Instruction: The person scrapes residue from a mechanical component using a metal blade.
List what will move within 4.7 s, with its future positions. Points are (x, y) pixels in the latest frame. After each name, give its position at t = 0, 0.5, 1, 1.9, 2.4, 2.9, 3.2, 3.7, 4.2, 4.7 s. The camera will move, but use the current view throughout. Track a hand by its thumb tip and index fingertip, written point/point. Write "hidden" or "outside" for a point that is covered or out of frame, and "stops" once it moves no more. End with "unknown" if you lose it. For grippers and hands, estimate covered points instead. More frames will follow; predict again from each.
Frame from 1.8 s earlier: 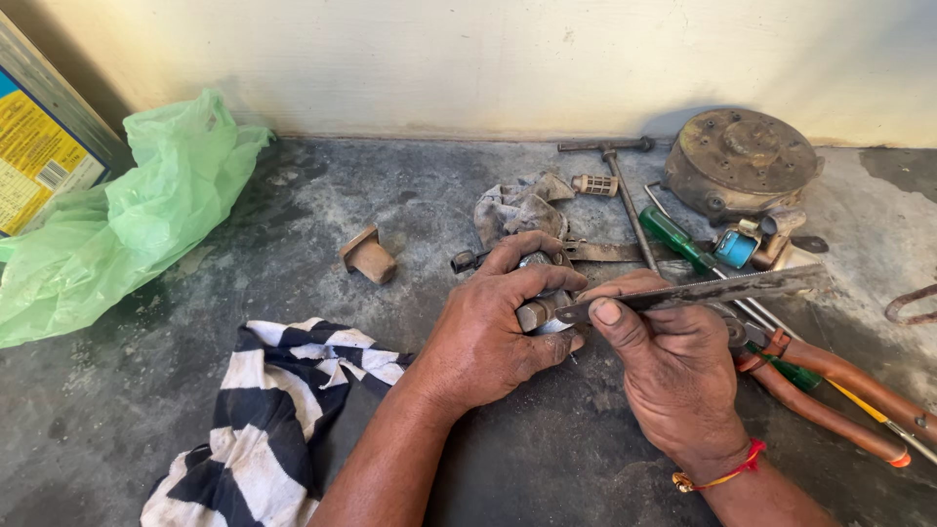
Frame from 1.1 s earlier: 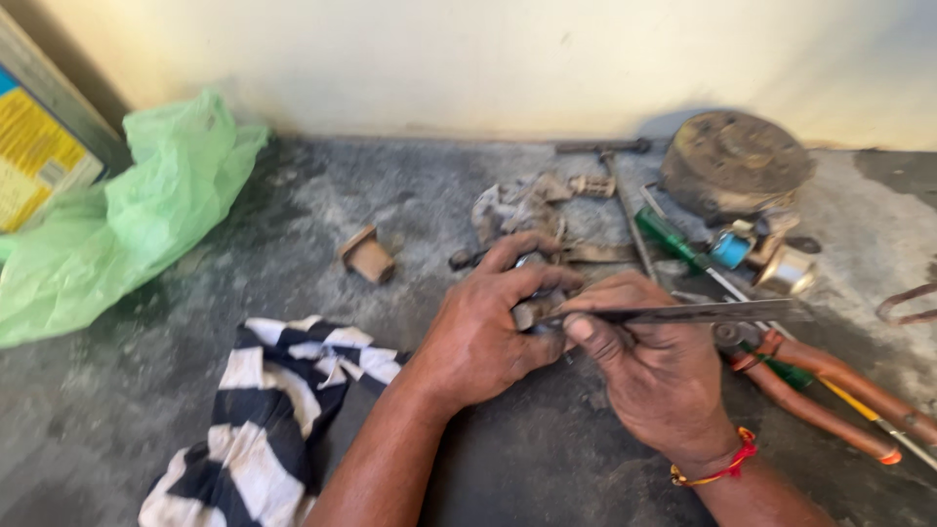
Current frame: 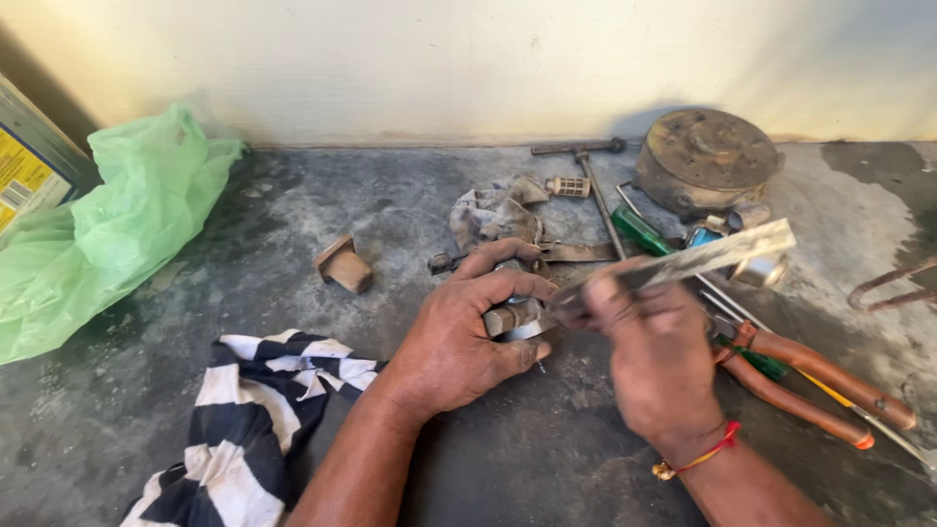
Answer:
flat metal hacksaw blade: (671, 268) (648, 273) (650, 271) (652, 270) (648, 278) (651, 279) (648, 264) (651, 274) (678, 286) (687, 284)
metal valve body with square flange: (515, 310) (514, 313) (517, 312) (523, 313) (515, 307) (514, 305) (516, 306) (514, 309) (507, 289) (538, 311)
left hand: (549, 362)/(557, 300) (556, 357)/(549, 296) (556, 352)/(550, 293) (542, 354)/(552, 290) (541, 349)/(547, 284) (543, 344)/(540, 286) (544, 344)/(545, 286) (549, 346)/(540, 288) (544, 304)/(527, 272) (518, 264)/(543, 264)
right hand: (602, 288)/(590, 293) (577, 306)/(568, 322) (572, 302)/(569, 306) (571, 307)/(572, 312) (577, 307)/(562, 305) (589, 299)/(565, 301) (582, 280)/(578, 289) (582, 280)/(573, 293) (617, 294)/(592, 308) (604, 278)/(580, 297)

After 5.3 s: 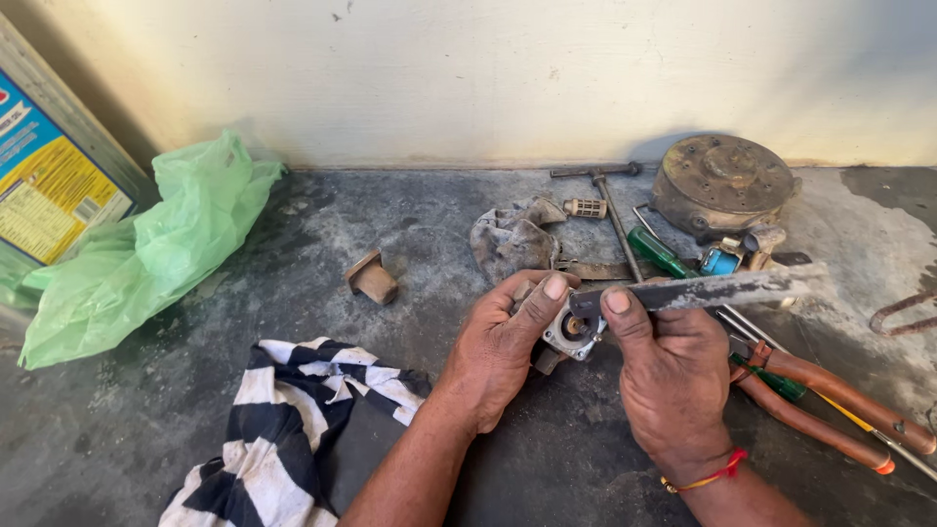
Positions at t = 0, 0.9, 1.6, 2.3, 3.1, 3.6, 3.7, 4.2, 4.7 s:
flat metal hacksaw blade: (697, 293) (709, 292) (714, 283) (709, 275) (718, 274) (693, 268) (695, 278) (706, 290) (758, 277)
metal valve body with square flange: (568, 331) (579, 334) (583, 331) (582, 335) (582, 331) (579, 329) (581, 336) (575, 320) (588, 336)
left hand: (555, 279)/(575, 289) (545, 270)/(579, 315) (547, 272)/(570, 312) (550, 276)/(578, 308) (548, 275)/(576, 313) (545, 269)/(574, 300) (559, 271)/(556, 292) (614, 371)/(555, 279) (611, 388)/(581, 320)
right hand: (619, 303)/(597, 306) (621, 293)/(605, 314) (622, 288)/(603, 313) (626, 293)/(609, 297) (625, 282)/(609, 303) (617, 292)/(608, 297) (620, 290)/(613, 283) (635, 300)/(619, 300) (681, 280)/(660, 287)

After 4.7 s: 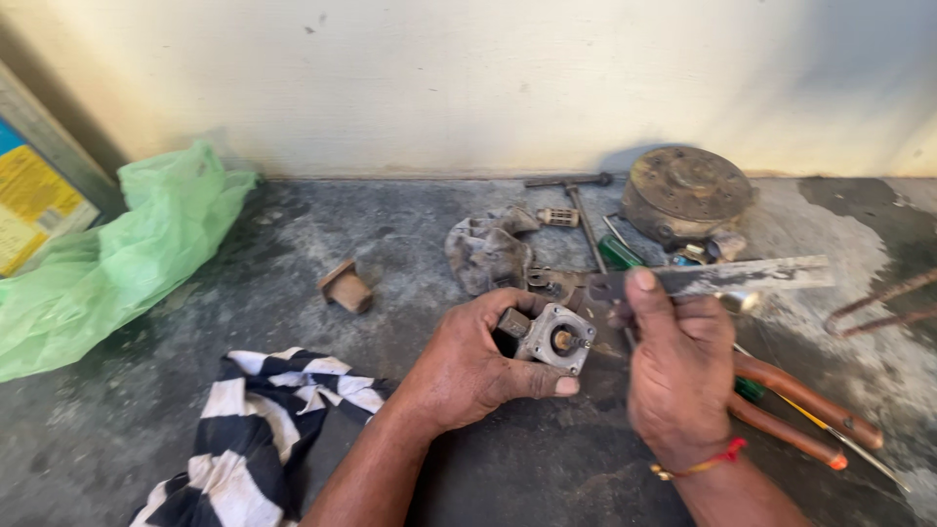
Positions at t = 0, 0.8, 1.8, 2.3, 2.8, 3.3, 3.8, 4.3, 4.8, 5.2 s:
flat metal hacksaw blade: (709, 278) (680, 274) (647, 294) (667, 286) (668, 285) (654, 290) (643, 296) (646, 300) (673, 293) (639, 295)
metal valve body with square flange: (552, 340) (555, 339) (549, 335) (517, 294) (527, 300) (514, 294) (522, 296) (531, 300) (526, 303) (519, 300)
left hand: (573, 391)/(547, 324) (575, 393)/(546, 324) (577, 390)/(551, 322) (542, 338)/(509, 286) (545, 341)/(518, 292) (542, 327)/(516, 280) (546, 331)/(519, 287) (549, 339)/(528, 279) stops
right hand: (638, 282)/(619, 290) (592, 302)/(588, 319) (570, 325)/(573, 331) (598, 298)/(588, 304) (590, 295)/(577, 306) (575, 301)/(562, 323) (571, 307)/(554, 321) (573, 308)/(564, 333) (589, 301)/(578, 332) (567, 317)/(565, 348)

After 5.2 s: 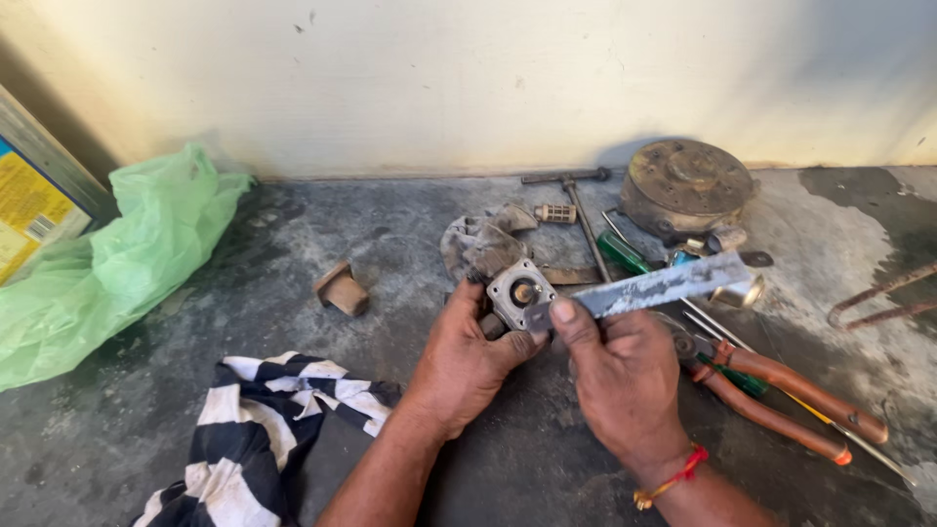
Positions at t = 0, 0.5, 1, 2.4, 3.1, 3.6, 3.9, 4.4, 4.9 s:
flat metal hacksaw blade: (640, 291) (652, 301) (642, 301) (679, 295) (643, 278) (593, 275) (621, 278) (663, 263) (640, 279)
left hand: (547, 335)/(521, 275) (451, 264)/(484, 262) (457, 274)/(491, 274) (468, 271)/(502, 272) (476, 265)/(505, 273) (458, 267)/(503, 273) (457, 265)/(502, 272) (457, 266)/(502, 275) (450, 262)/(496, 270)
right hand: (566, 313)/(565, 345) (570, 312)/(560, 319) (563, 306)/(548, 323) (599, 297)/(594, 299) (592, 297)/(588, 280) (616, 279)/(577, 260) (653, 277)/(636, 265) (603, 289)/(601, 296) (573, 277)/(583, 271)

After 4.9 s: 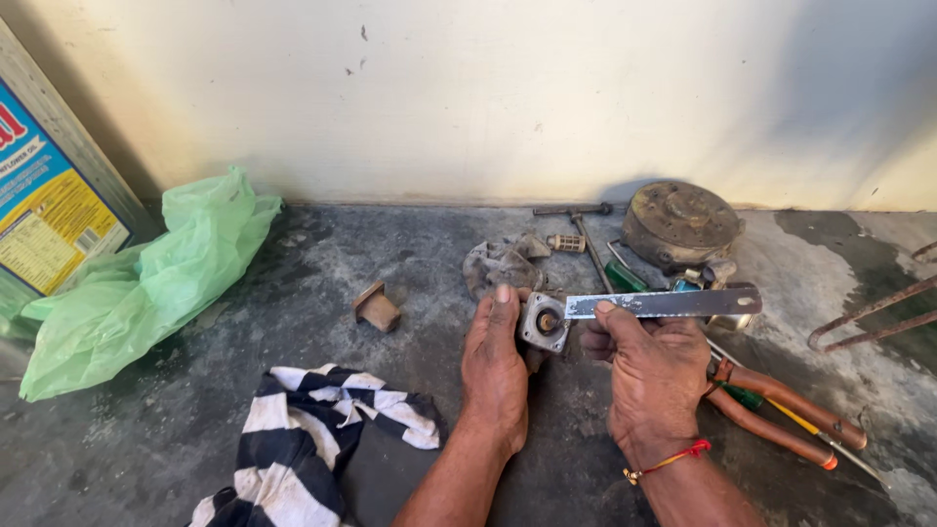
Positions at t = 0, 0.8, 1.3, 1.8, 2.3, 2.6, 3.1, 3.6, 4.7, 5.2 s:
flat metal hacksaw blade: (663, 305) (636, 259) (607, 249) (593, 243) (608, 237) (600, 235) (625, 243) (623, 245) (625, 252) (617, 253)
left hand: (496, 285)/(532, 294) (499, 286)/(533, 301) (497, 283)/(531, 298) (485, 281)/(530, 294) (488, 281)/(531, 297) (490, 280)/(532, 294) (515, 292)/(547, 278) (520, 276)/(552, 301) (526, 293)/(533, 294) (506, 282)/(544, 315)
right hand: (602, 301)/(611, 297) (583, 284)/(594, 277) (559, 284)/(559, 276) (544, 284)/(543, 275) (555, 282)/(561, 283) (556, 283)/(554, 275) (585, 269)/(586, 271) (578, 279)/(577, 274) (585, 278)/(585, 274) (576, 294)/(572, 291)

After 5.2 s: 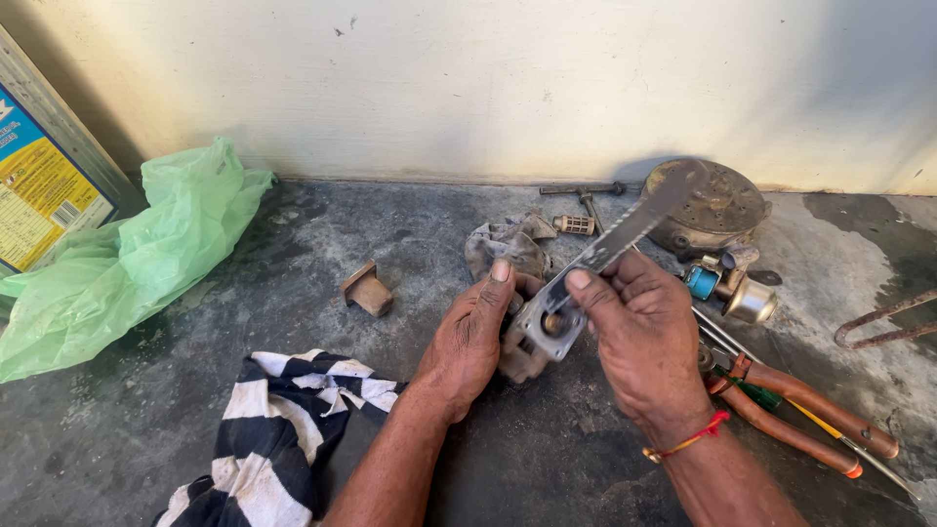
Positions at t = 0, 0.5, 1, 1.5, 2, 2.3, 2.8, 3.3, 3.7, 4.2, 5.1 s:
flat metal hacksaw blade: (624, 234) (614, 235) (660, 293) (649, 353) (600, 337) (642, 336) (651, 371) (636, 381) (612, 382) (614, 397) (642, 395)
metal valve body with square flange: (543, 331) (544, 331) (514, 287) (501, 292) (500, 290) (503, 290) (502, 295) (506, 300) (498, 301) (511, 294) (498, 288)
left hand: (499, 265)/(543, 301) (501, 263)/(538, 302) (471, 245)/(506, 277) (458, 243)/(490, 254) (458, 245)/(502, 268) (460, 249)/(500, 268) (462, 246)/(503, 271) (467, 248)/(508, 281) (463, 248)/(499, 286) (474, 248)/(496, 302) (453, 246)/(498, 265)
right hand: (576, 279)/(573, 276) (555, 295)/(559, 294) (595, 292)/(596, 278) (603, 330)/(601, 269) (566, 367)/(594, 266) (579, 329)/(577, 310) (578, 345)/(579, 317) (558, 354)/(560, 330) (544, 349)/(546, 324) (537, 355)/(546, 331) (555, 350)/(560, 330)

